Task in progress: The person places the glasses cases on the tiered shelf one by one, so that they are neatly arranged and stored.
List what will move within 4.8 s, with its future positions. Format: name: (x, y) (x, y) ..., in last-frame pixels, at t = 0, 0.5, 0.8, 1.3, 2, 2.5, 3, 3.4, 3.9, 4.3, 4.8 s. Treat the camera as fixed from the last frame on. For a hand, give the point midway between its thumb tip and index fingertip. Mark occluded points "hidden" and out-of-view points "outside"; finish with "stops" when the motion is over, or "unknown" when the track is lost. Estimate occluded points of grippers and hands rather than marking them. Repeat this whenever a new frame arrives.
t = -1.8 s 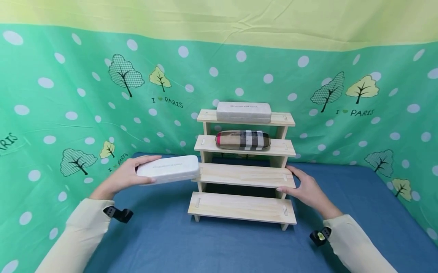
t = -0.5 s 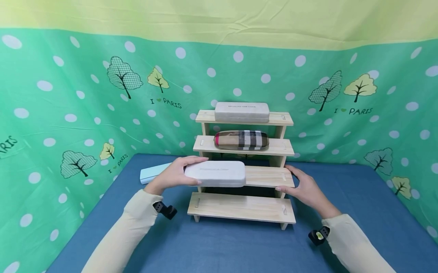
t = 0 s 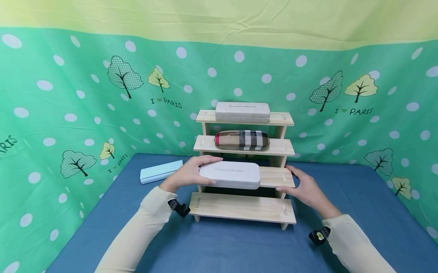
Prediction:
white glasses case: (230, 174) (240, 173) stops
left hand: (216, 171) (226, 170) (229, 169) (230, 169) (227, 168) (215, 169) (194, 168) (175, 168) (159, 166) (157, 163) (154, 165)

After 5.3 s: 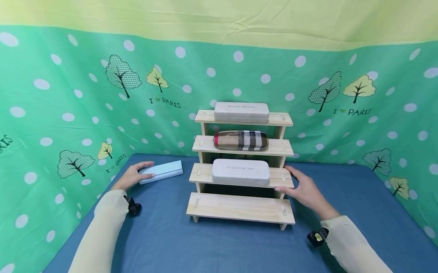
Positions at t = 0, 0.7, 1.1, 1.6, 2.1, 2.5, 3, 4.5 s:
left hand: (150, 169) (150, 173) (150, 174) (151, 174) (148, 173) (144, 173) (142, 172) (155, 177)

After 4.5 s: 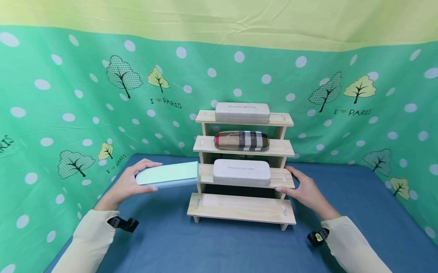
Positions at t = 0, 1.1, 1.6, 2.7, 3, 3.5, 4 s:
light blue glasses case: (168, 174) (219, 202) (234, 205) (241, 205) (242, 205) (242, 205) hidden
left hand: (156, 178) (205, 201) (221, 204) (230, 204) stops

